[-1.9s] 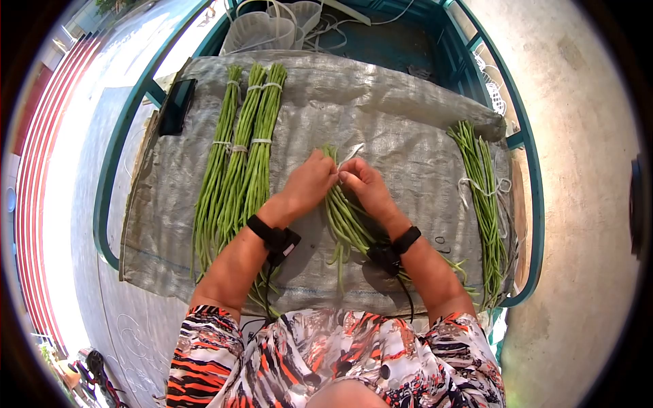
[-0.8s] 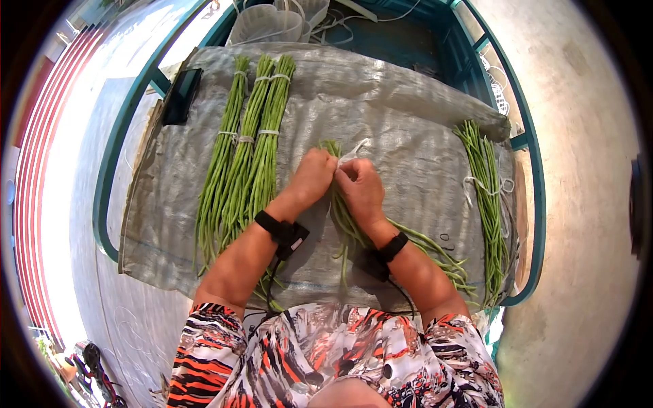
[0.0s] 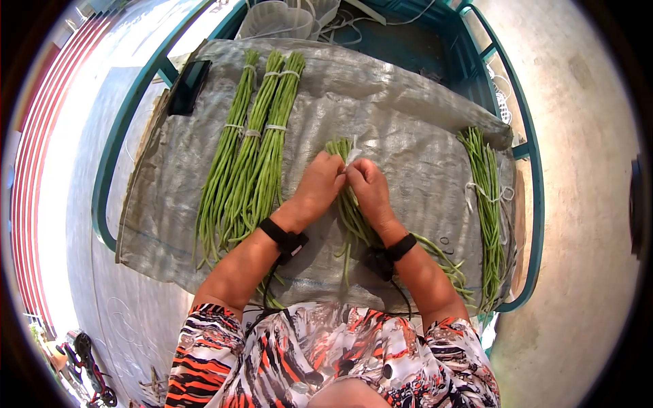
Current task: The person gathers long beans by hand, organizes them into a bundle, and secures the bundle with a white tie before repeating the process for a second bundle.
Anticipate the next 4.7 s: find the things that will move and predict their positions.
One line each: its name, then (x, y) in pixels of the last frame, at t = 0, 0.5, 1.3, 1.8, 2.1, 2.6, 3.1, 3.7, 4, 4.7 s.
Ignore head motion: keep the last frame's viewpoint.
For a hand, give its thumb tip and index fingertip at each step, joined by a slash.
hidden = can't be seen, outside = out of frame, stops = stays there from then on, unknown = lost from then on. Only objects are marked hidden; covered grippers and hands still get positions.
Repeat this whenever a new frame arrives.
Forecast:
bundle of long green beans: (356, 220) (360, 218) (359, 217) (359, 218) (359, 218) (357, 218) (356, 218) (365, 226) (360, 231) (358, 245)
left hand: (344, 177)/(340, 171) (347, 172)/(340, 170) (347, 174)/(342, 172) (347, 175)/(342, 173) (346, 175)/(342, 174) (344, 180)/(339, 179) (346, 183)/(341, 182) (346, 227)/(344, 221) (363, 227)/(360, 230) (354, 206)/(360, 213)
right hand: (349, 170)/(348, 171) (360, 147)/(363, 158) (362, 142)/(360, 150) (364, 135)/(364, 147) (358, 145)/(362, 157) (360, 139)/(363, 145) (357, 138)/(363, 143) (378, 232)/(387, 231) (362, 239)/(371, 235) (363, 274)/(370, 252)

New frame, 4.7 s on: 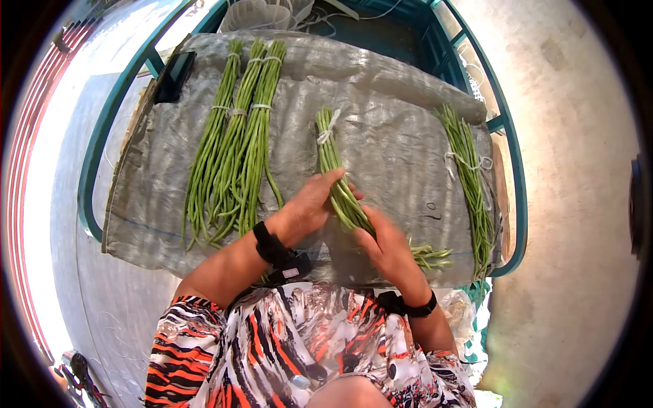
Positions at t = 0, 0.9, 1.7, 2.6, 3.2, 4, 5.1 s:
bundle of long green beans: (349, 206) (341, 189) (338, 177) (337, 188) (333, 190) (338, 192) (335, 198)
white plastic tie: (326, 134) (345, 117) (355, 106) (353, 115) (349, 114) (352, 116) (357, 113)
white plastic tie: (449, 155) (449, 155) (449, 155) (425, 154) (374, 158) (382, 169) (349, 185)
left hand: (342, 169)/(347, 178) (352, 186)/(362, 186) (351, 176)/(344, 177) (348, 174)/(349, 179) (341, 171)/(346, 174) (341, 163)/(326, 174) (347, 193)/(349, 181)
right hand: (358, 231)/(362, 211) (338, 148)/(332, 160) (337, 129)/(333, 134) (407, 175)/(409, 173) (365, 175)/(371, 154) (358, 185)/(358, 182) (355, 186)/(357, 176)

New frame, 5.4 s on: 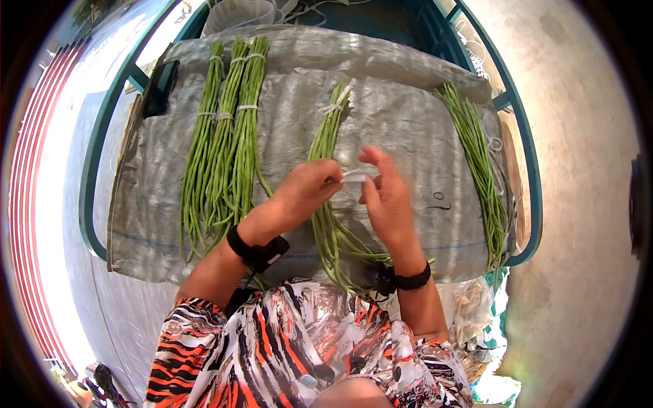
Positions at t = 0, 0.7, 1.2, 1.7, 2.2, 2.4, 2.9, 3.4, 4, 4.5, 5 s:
bundle of long green beans: (323, 208) (323, 208) (323, 208) (323, 208) (332, 199) (332, 200) (328, 197) (328, 195) (316, 191) (338, 188) (343, 198)
white plastic tie: (335, 107) (335, 107) (335, 107) (335, 107) (335, 107) (335, 107) (335, 104) (331, 103) (318, 98) (322, 80) (326, 58)
white plastic tie: (352, 176) (325, 175) (333, 182) (331, 178) (335, 180) (337, 182) (330, 172) (340, 160) (334, 164) (347, 162) (353, 176)
left hand: (340, 187)/(337, 179) (319, 174)/(309, 174) (319, 172)/(319, 169) (320, 170)/(321, 166) (318, 187)/(320, 184) (322, 189)/(323, 187) (319, 183)/(314, 166) (326, 164)/(325, 161) (321, 161)/(340, 167) (345, 188)/(354, 177) (346, 200)/(363, 182)
right hand: (365, 175)/(368, 156) (353, 198)/(353, 190) (349, 174)/(345, 167) (328, 171)/(329, 167) (348, 157)/(349, 156) (347, 161)/(348, 159) (338, 151)/(355, 150) (345, 137)/(338, 143) (373, 105)/(375, 104) (335, 99)/(333, 106) (342, 65)/(321, 68)

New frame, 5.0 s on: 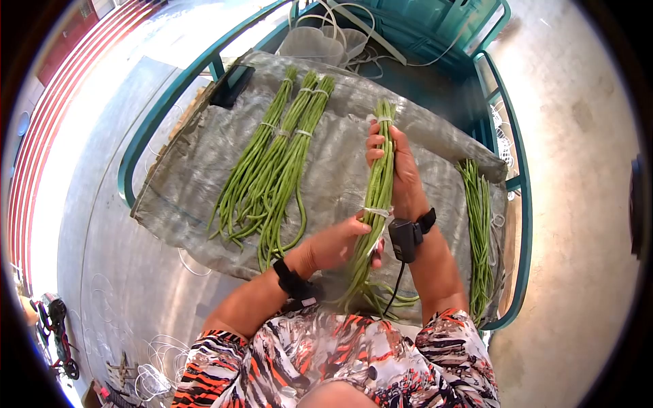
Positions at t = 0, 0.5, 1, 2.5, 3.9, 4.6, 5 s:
bundle of long green beans: (374, 216) (352, 171) (331, 150) (324, 150) (316, 160) (316, 169) (313, 170)
white plastic tie: (385, 119) (389, 73) (349, 97) (336, 96) stops
white plastic tie: (377, 212) (356, 160) (333, 147) hidden (321, 145) stops
left hand: (369, 226)/(383, 218) (361, 185)/(345, 142) (333, 165)/(326, 144) (331, 174)/(325, 143) (310, 199)/(310, 177) (312, 198)/(304, 178) (316, 197)/(309, 173)
right hand: (393, 127)/(377, 124) (390, 80)/(381, 79) (346, 101)/(344, 108) (332, 122)/(342, 124) (329, 114)/(335, 117) (326, 169)/(332, 166) (319, 168)/(324, 166)

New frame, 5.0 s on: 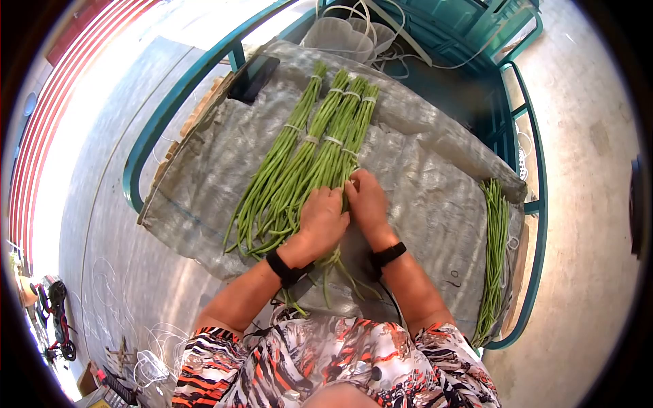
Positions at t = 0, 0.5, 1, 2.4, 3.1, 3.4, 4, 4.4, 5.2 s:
bundle of long green beans: (344, 186) (345, 184) (344, 181) (346, 180) (343, 179) (339, 199) (339, 199) (335, 201) (334, 194)
left hand: (345, 216)/(339, 188) (343, 210)/(338, 186) (345, 191)/(335, 174) (345, 189)/(344, 173) (343, 229)/(353, 200) (327, 238)/(342, 215) (334, 242)/(332, 214) (324, 243)/(327, 218) (320, 248)/(330, 224)
right hand: (349, 182)/(354, 181) (355, 166)/(354, 170) (347, 163)/(353, 168) (354, 170)/(354, 163) (365, 205)/(365, 192) (356, 265)/(359, 246) (331, 276)/(328, 258) (333, 248)/(332, 232) (337, 267)/(335, 254)

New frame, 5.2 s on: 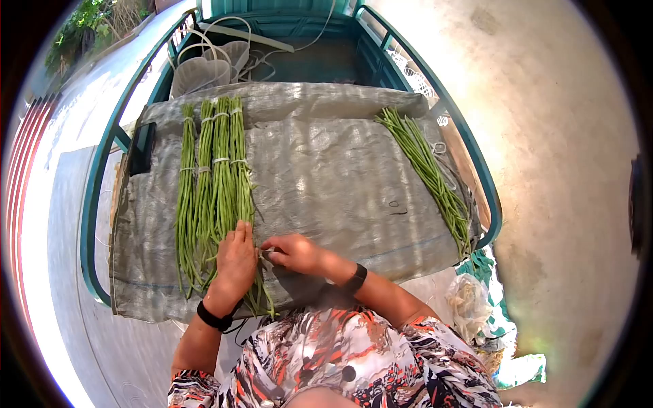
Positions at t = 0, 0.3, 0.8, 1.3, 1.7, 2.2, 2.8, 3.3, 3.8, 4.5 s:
small bunch of long beans: hidden hidden (426, 175) (389, 179) (321, 218) (345, 217) (340, 221) (337, 220) (336, 220) (332, 212)
long green bean: hidden hidden hidden hidden hidden hidden (403, 157) (385, 156) (323, 193) (318, 197)
left hand: (253, 251)/(247, 226) (282, 240)/(273, 208) (311, 175)/(320, 171) (308, 180)/(315, 174) (296, 175)/(309, 174) (286, 171)/(297, 167) (285, 172)/(299, 167) (287, 170)/(300, 164) (289, 172)/(302, 166) (287, 171)/(297, 171)
right hand: (271, 257)/(266, 247) (347, 210)/(344, 202) (409, 175)/(419, 165) (376, 175)/(381, 175) (321, 222)/(320, 215) (350, 226)/(350, 216) (382, 181)/(384, 169) (385, 158)/(387, 154) (326, 196)/(324, 189) (319, 194)/(318, 190)

